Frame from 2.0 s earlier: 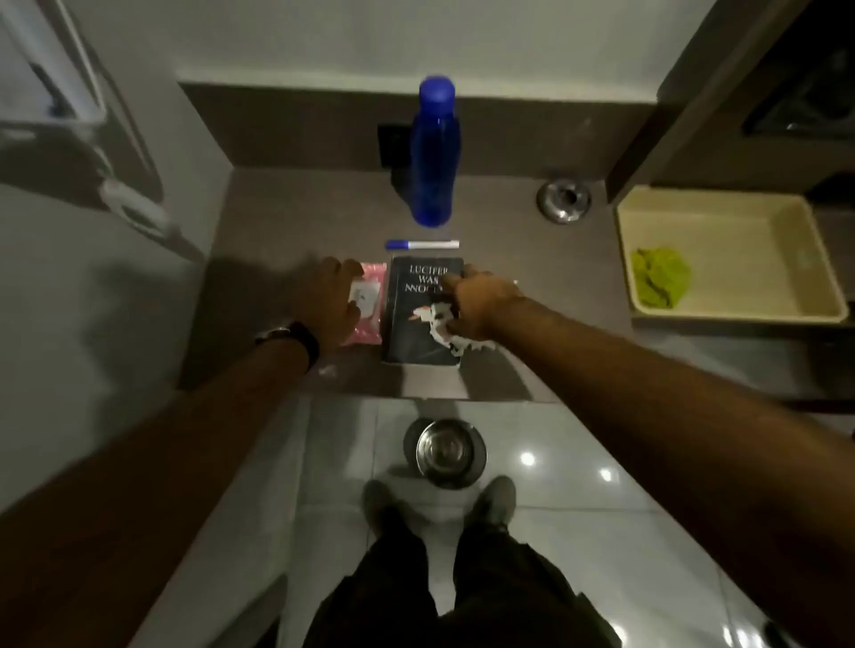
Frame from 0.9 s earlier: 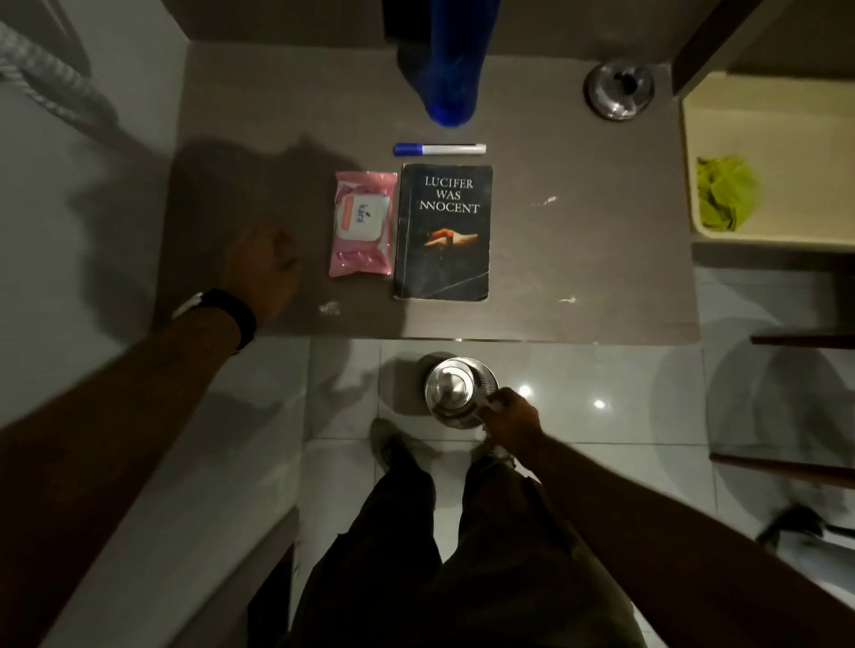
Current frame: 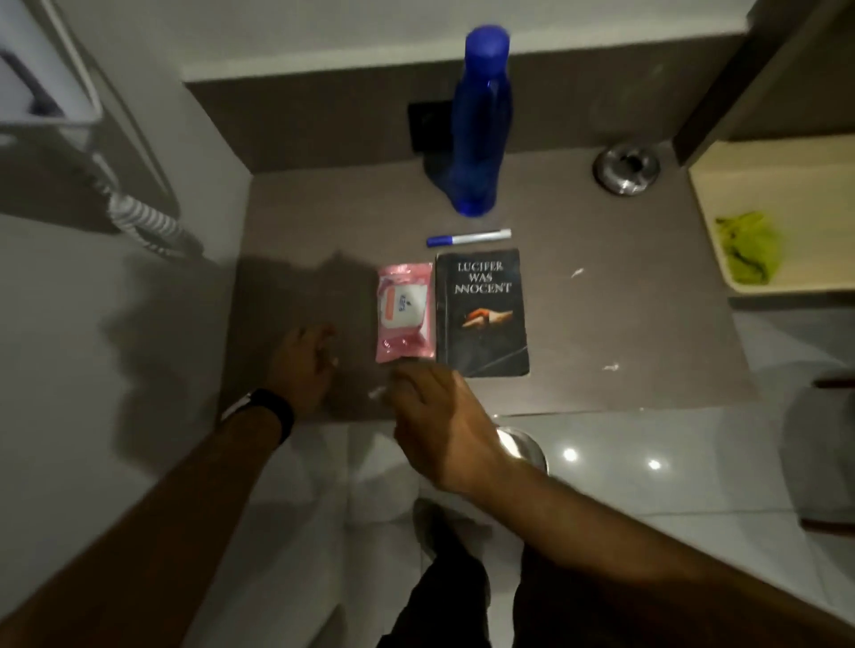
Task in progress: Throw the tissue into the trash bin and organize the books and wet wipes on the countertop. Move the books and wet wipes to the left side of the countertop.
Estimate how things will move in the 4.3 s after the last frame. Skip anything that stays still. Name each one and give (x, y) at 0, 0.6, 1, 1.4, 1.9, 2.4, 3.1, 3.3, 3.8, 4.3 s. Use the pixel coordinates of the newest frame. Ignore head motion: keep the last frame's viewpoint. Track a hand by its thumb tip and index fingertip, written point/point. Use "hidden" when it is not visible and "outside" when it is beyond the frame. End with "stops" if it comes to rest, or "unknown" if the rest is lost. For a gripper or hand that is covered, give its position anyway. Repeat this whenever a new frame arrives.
pink wet wipes pack: (405, 311) (405, 311) (408, 309) (304, 237) (279, 196) (270, 197) stops
black paperback book: (482, 313) (478, 318) (477, 318) (487, 316) (480, 304) (284, 315) (277, 329) stops
white pen with blue cap: (469, 238) (469, 238) (469, 238) (469, 238) (469, 238) (469, 238) (469, 237) (457, 244) (270, 252) (299, 249)
left hand: (329, 361)/(328, 333) (422, 330)/(375, 307) (432, 338)/(388, 307) (327, 263)/(283, 246) (300, 205)/(258, 199) (245, 299)/(248, 290) (309, 325)/(296, 293) (292, 307)/(276, 283) (255, 285)/(249, 288) (278, 284)/(263, 289)
right hand: (403, 409)/(388, 391) (483, 315)/(534, 292) (483, 325)/(519, 313) (508, 307)/(523, 308) (497, 292)/(510, 290) (305, 302)/(320, 300) (437, 262)/(435, 224) (465, 259)/(458, 219) (285, 262)/(280, 244) (389, 265)/(397, 239)

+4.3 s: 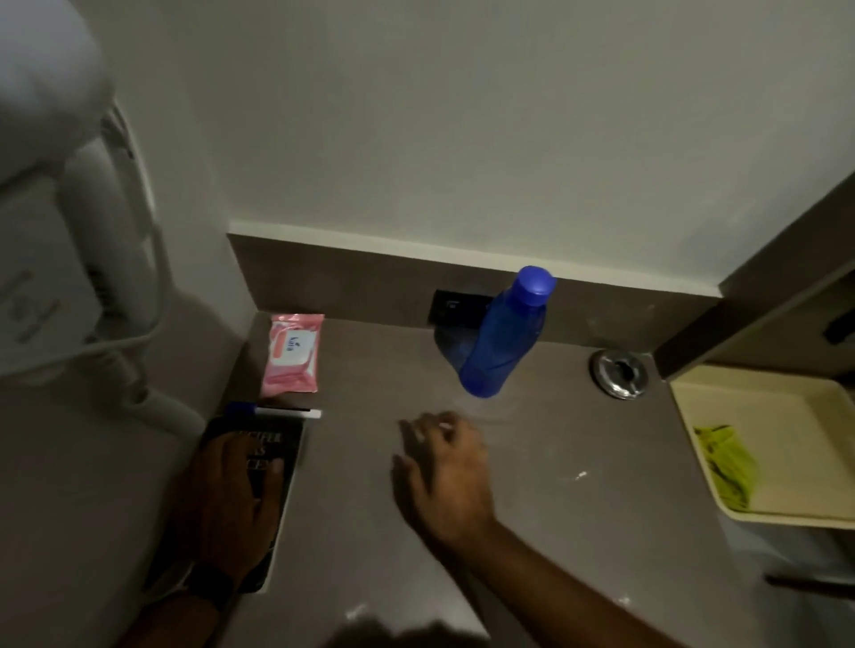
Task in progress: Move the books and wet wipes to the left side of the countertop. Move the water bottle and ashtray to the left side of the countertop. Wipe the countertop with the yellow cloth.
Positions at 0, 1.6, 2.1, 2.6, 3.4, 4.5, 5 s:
blue water bottle: (506, 334) (346, 299) (335, 291) (327, 292) stops
round steel ashtray: (619, 374) (397, 391) (357, 384) (357, 380) (352, 386) stops
yellow cloth: (728, 465) (728, 465) (728, 465) (725, 458) (666, 422) (637, 492) (462, 419)
left hand: (271, 462)/(247, 457) (381, 323)/(336, 292) (373, 324)/(329, 300) (414, 407)/(390, 362) (370, 466)/(353, 447) (357, 458)/(355, 433) (351, 458)/(354, 444)
right hand: (403, 456)/(411, 422) (384, 420)/(401, 377) (360, 413)/(391, 357) (717, 462)/(745, 446) (649, 431)/(644, 416) (620, 493)/(623, 456) (442, 441)/(432, 402)

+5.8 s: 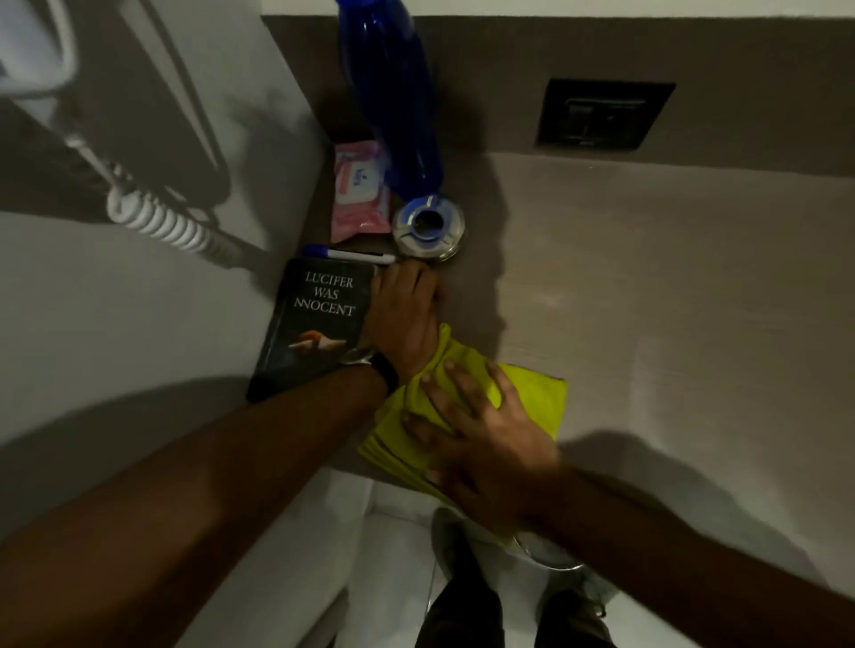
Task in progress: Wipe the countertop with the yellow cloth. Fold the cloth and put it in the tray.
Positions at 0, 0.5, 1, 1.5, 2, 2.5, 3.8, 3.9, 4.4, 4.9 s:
yellow cloth: (465, 425) (524, 459) (823, 497) (650, 469) (768, 286) (579, 217) (648, 614) outside hidden hidden
left hand: (429, 316)/(432, 304) (429, 313)/(433, 300) (427, 312)/(430, 297) (426, 307)/(427, 295) (426, 304)/(428, 284) (437, 296)/(430, 243) (470, 380)/(465, 381) (512, 362)/(546, 415) unknown
right hand: (436, 468)/(412, 414) (509, 497)/(474, 454) (744, 470)/(809, 444) (612, 504)/(611, 440) (681, 285)/(722, 254) (525, 246)/(520, 199) (591, 522)/(564, 423) (630, 506)/(588, 385) unknown

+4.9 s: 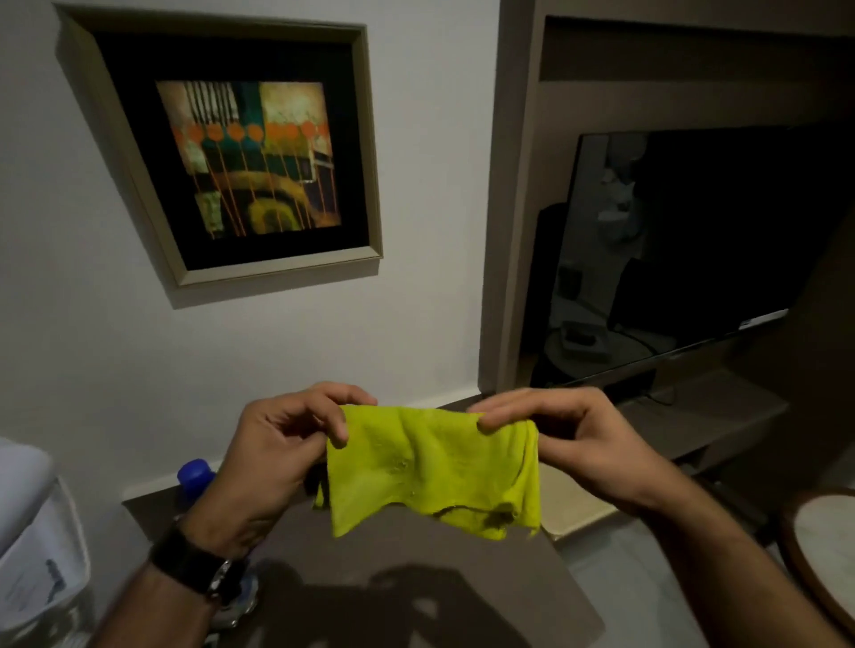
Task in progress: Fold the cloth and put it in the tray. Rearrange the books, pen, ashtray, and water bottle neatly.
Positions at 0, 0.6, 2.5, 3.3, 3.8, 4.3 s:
yellow cloth: (430, 468) (513, 447) (567, 515) (593, 442) (594, 454) (587, 458)
left hand: (344, 432)/(343, 441) (469, 433)/(459, 424) (574, 496)/(562, 500) unknown
right hand: (511, 432)/(487, 420) (591, 413)/(564, 408) (593, 513)/(600, 507) (610, 434)/(617, 440) (602, 439)/(608, 432) (430, 539)/(434, 533)

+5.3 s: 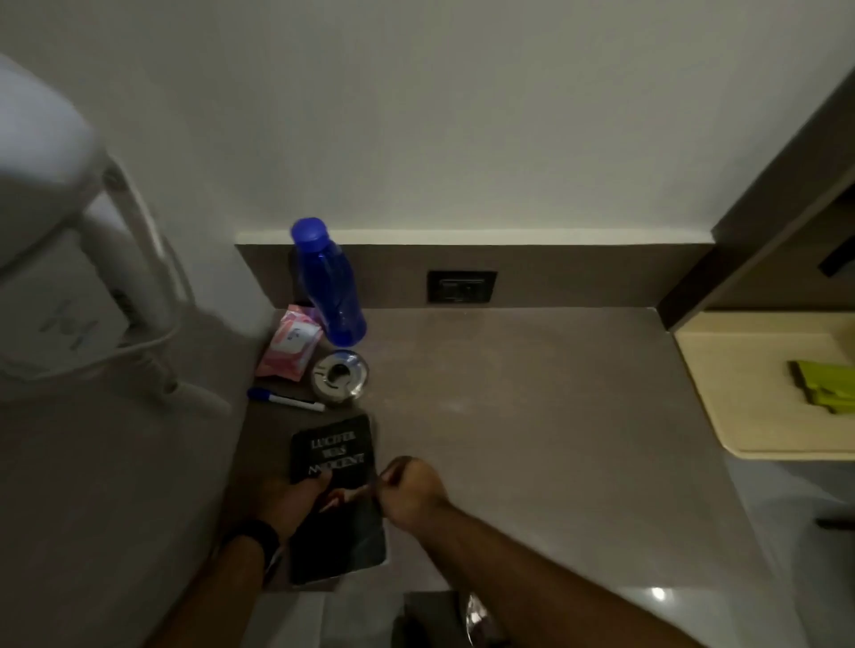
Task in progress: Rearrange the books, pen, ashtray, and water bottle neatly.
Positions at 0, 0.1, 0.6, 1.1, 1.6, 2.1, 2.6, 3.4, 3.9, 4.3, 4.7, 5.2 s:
black paperback book: (337, 497) (407, 485) (516, 457) (512, 465) stops
white pen with blue cap: (286, 399) (286, 399) (286, 399) (306, 410) (418, 391) (517, 379) (499, 378) stops
round steel ashtray: (339, 375) (339, 375) (339, 375) (339, 375) (339, 375) (339, 375) (338, 369) (571, 323) (622, 338) (616, 334) stops
left hand: (333, 479)/(328, 490) (389, 473)/(386, 483) (494, 468)/(487, 466) (295, 414)/(289, 396) (418, 403)/(403, 410) (499, 380)/(498, 378) (357, 396)/(325, 377) (587, 337)/(575, 334) (569, 367)/(555, 330) (594, 363)/(565, 347) (477, 327)/(448, 312) (366, 289)/(312, 259)
right hand: (372, 490)/(382, 489) (445, 484)/(449, 486) (549, 459)/(557, 462) (546, 463)/(552, 461) (554, 466)/(558, 464) (550, 467)/(556, 462) (545, 464)/(552, 459) (582, 340)/(580, 360) (632, 346)/(634, 356) (625, 343)/(632, 361) (642, 357)/(664, 352) (559, 367)/(573, 357)

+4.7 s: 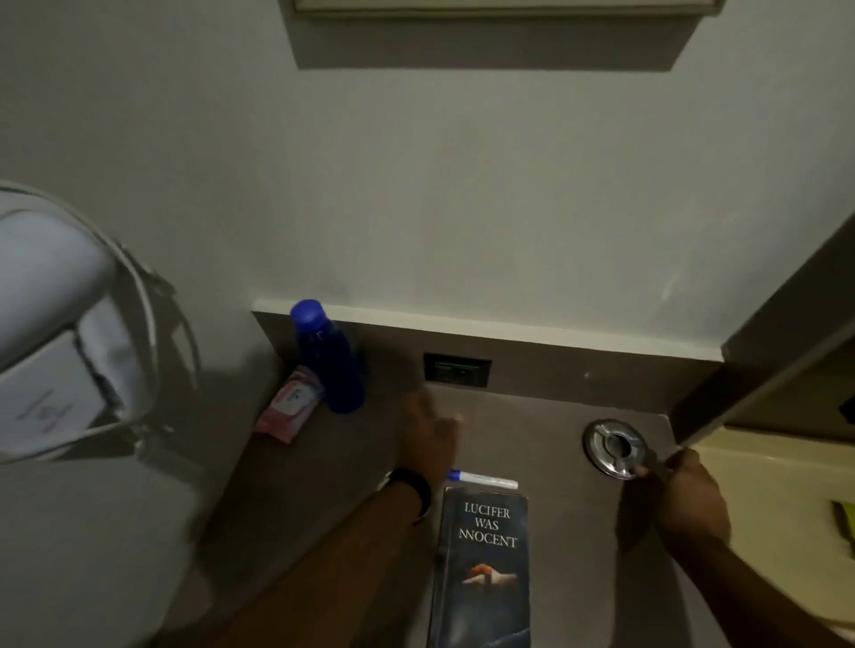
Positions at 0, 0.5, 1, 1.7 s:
blue water bottle: (329, 358) (335, 345) (504, 383) (474, 402)
left hand: (460, 422)/(436, 401) (360, 369)/(316, 335) (508, 426)/(487, 362) (381, 404)/(370, 372)
right hand: (644, 477)/(669, 477) (543, 477)/(559, 468) (487, 372)/(503, 351) (468, 415)/(512, 368)

